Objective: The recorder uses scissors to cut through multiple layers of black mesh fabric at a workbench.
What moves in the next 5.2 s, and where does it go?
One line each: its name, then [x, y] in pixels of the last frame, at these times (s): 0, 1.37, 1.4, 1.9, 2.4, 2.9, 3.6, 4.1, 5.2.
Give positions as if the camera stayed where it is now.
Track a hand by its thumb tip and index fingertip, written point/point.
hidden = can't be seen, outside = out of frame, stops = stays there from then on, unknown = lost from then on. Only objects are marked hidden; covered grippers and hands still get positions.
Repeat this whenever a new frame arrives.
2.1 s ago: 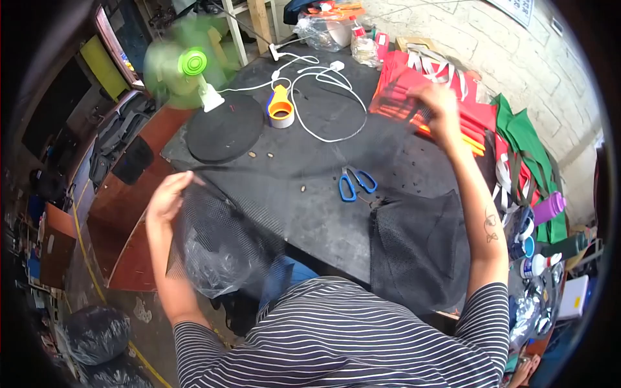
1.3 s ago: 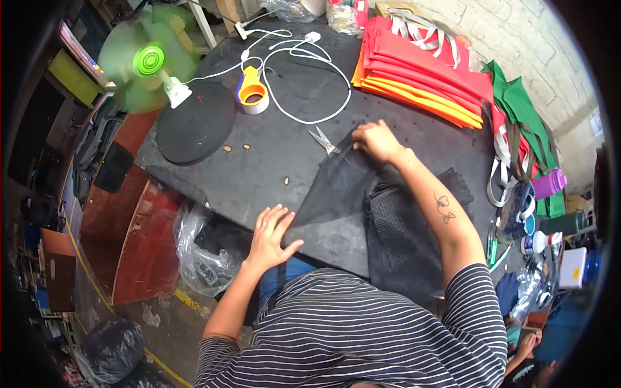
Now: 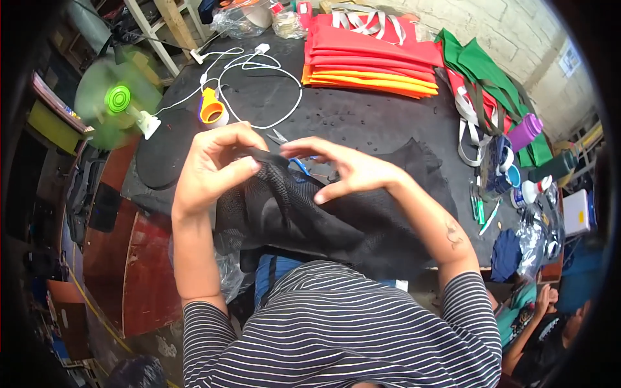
blue-handled scissors: [294, 157] [294, 157] [294, 157] [294, 157] [294, 157] [294, 157] [294, 157] [296, 154] [321, 189]
black mesh fabric: [306, 213] [384, 215] [384, 216] [393, 216] [386, 219] [377, 223] [366, 220] [322, 213] [307, 216]
left hand: [253, 166]/[259, 155] [350, 208]/[346, 204] [349, 207]/[346, 203] [354, 201]/[352, 200] [316, 188]/[313, 184] [318, 188]/[314, 186] [326, 192]/[337, 192] [275, 172]/[275, 166] [274, 168]/[277, 161]
right hand: [318, 200]/[291, 157] [411, 210]/[423, 206] [413, 209]/[424, 205] [445, 209]/[451, 194] [455, 242]/[453, 221] [411, 246]/[430, 249] [356, 192]/[360, 188] [305, 171]/[313, 154] [323, 212]/[339, 193]

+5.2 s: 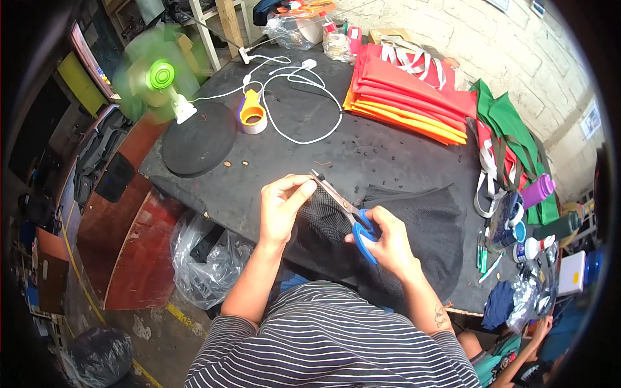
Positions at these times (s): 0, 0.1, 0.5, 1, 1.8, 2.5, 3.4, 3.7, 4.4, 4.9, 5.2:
blue-handled scissors: [351, 215] [351, 216] [348, 220] [454, 160] [497, 207] [396, 258] [390, 249] [391, 249] [395, 277] [441, 247] [557, 229]
black mesh fabric: [335, 238] [334, 238] [332, 240] [373, 237] [403, 247] [395, 241] [398, 239] [398, 240] [408, 256] [407, 297] [438, 287]
left hand: [314, 186]/[317, 180] [314, 186]/[316, 181] [313, 189]/[314, 182] [327, 178]/[319, 187] [359, 213]/[355, 217] [364, 209]/[366, 213] [364, 209]/[368, 214] [365, 208]/[368, 215] [379, 227]/[375, 232] [414, 251]/[413, 248] [382, 287]/[384, 278]
right hand: [348, 237]/[365, 221] [348, 236]/[364, 222] [348, 233]/[363, 228] [422, 184]/[426, 169] [486, 202]/[490, 207] [391, 270]/[386, 278] [384, 259]/[379, 268] [380, 264]/[380, 269] [379, 290]/[384, 289] [399, 269]/[409, 249] [538, 224]/[535, 206]

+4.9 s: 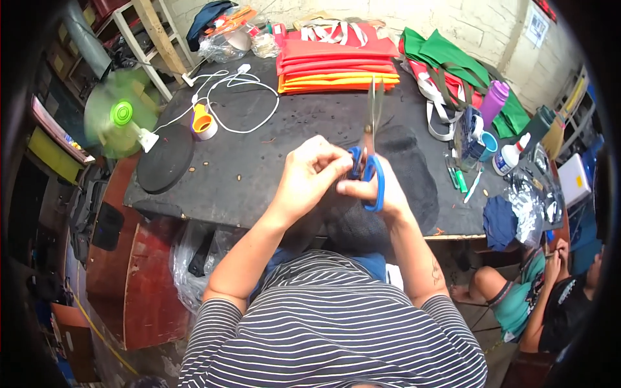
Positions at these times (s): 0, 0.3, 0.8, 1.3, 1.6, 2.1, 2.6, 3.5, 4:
blue-handled scissors: [370, 150] [477, 74] [504, 71] [430, 112] [359, 188] [337, 196] [337, 199] [334, 198] [392, 71]
black mesh fabric: [364, 215] [383, 188] [382, 181] [358, 186] [348, 191] [349, 182] [346, 182] [343, 180] [344, 164]
left hand: [346, 164]/[346, 163] [331, 210]/[333, 204] [320, 207]/[313, 176] [307, 173]/[306, 176] [305, 168]/[309, 173] [303, 168]/[310, 171] [301, 165]/[308, 170] [303, 163]/[308, 166] [327, 139]/[326, 121]
right hand: [341, 187]/[347, 169] [458, 85]/[446, 73] [487, 82]/[478, 69] [416, 111]/[426, 116] [355, 197]/[359, 210] [333, 201]/[338, 214] [329, 210]/[338, 218] [324, 208]/[333, 214] [371, 97]/[375, 86]

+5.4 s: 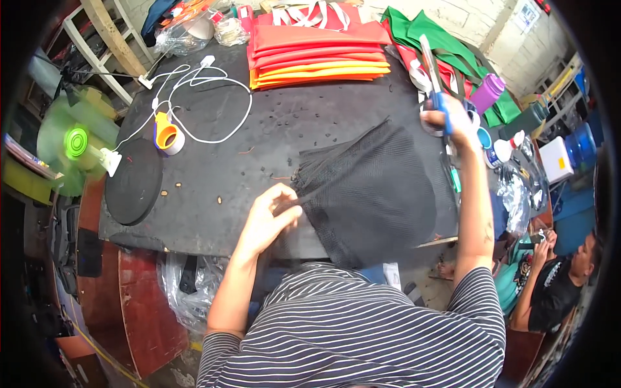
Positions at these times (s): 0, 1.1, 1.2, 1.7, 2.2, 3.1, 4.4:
blue-handled scissors: [437, 92] [333, 220] [333, 221] [329, 225] [331, 224] [483, 20] [500, 94]
black mesh fabric: [367, 199] [351, 201] [350, 201] [348, 202] [348, 204] [377, 189] [385, 199]
left hand: [303, 213]/[295, 204] [292, 185]/[301, 191] [293, 187]/[301, 193] [291, 185]/[298, 192] [296, 184]/[301, 190] [318, 212]/[292, 179] [298, 235]/[299, 227]
right hand: [424, 115]/[430, 107] [328, 229]/[336, 240] [326, 229]/[335, 240] [324, 236]/[331, 242] [321, 234]/[329, 241] [464, 30]/[463, 24] [484, 125]/[485, 108]

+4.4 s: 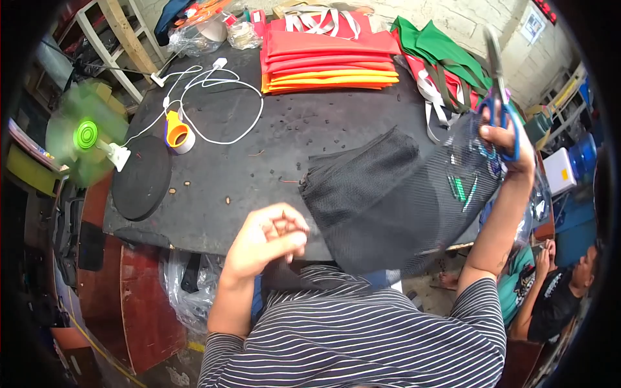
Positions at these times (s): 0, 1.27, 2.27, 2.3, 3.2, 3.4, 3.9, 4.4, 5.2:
blue-handled scissors: [500, 102] [346, 235] [336, 227] [336, 227] [342, 172] [349, 170] [324, 210] [327, 212] [553, 74]
black mesh fabric: [388, 204] [353, 211] [351, 207] [351, 207] [334, 232] [333, 225] [347, 192] [346, 194] [385, 199]
left hand: [304, 236]/[306, 229] [295, 196]/[302, 199] [298, 195]/[302, 198] [298, 196]/[302, 198] [296, 183]/[312, 173] [289, 184]/[298, 182] [285, 179]/[287, 174] [287, 179]/[289, 175] [347, 235]/[342, 203]
right hand: [484, 132]/[485, 116] [342, 250]/[349, 253] [332, 239]/[339, 245] [332, 239]/[339, 245] [318, 198]/[327, 182] [329, 199]/[337, 182] [314, 237]/[342, 218] [320, 229]/[342, 222] [534, 82]/[526, 66]

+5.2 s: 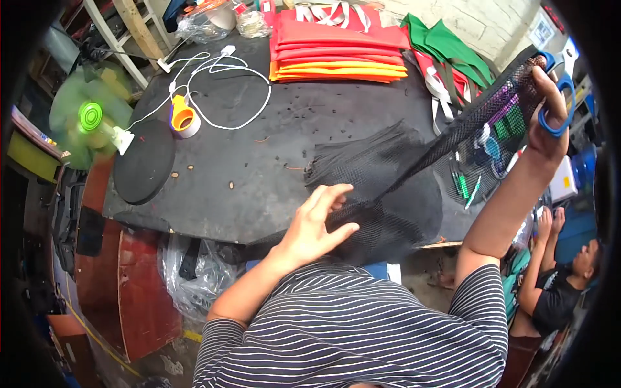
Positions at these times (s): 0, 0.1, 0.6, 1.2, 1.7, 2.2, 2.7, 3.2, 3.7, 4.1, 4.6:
blue-handled scissors: [561, 78] [570, 89] [448, 117] [344, 228] [339, 221] [338, 220] [336, 222] [360, 161] [526, 50] [475, 84] [368, 209]
black mesh fabric: [393, 189] [390, 194] [363, 201] [360, 199] [358, 200] [357, 199] [357, 199] [343, 221] [394, 182] [372, 195] [352, 203]
left hand: [353, 222]/[351, 190] [356, 218]/[359, 198] [307, 186]/[310, 193] [302, 185]/[306, 188] [301, 186]/[307, 184] [297, 184]/[302, 183] [300, 183]/[302, 184] [331, 170]/[331, 163] [336, 208]/[334, 190] [311, 197]/[315, 196] [306, 190]/[309, 196]
right hand: [543, 84]/[536, 67] [549, 97]/[544, 77] [434, 119]/[447, 124] [339, 234]/[342, 248] [330, 228]/[337, 239] [328, 230]/[335, 239] [325, 231]/[333, 240] [330, 191]/[341, 169] [504, 50]/[502, 42] [459, 101]/[465, 96] [363, 220]/[366, 229]

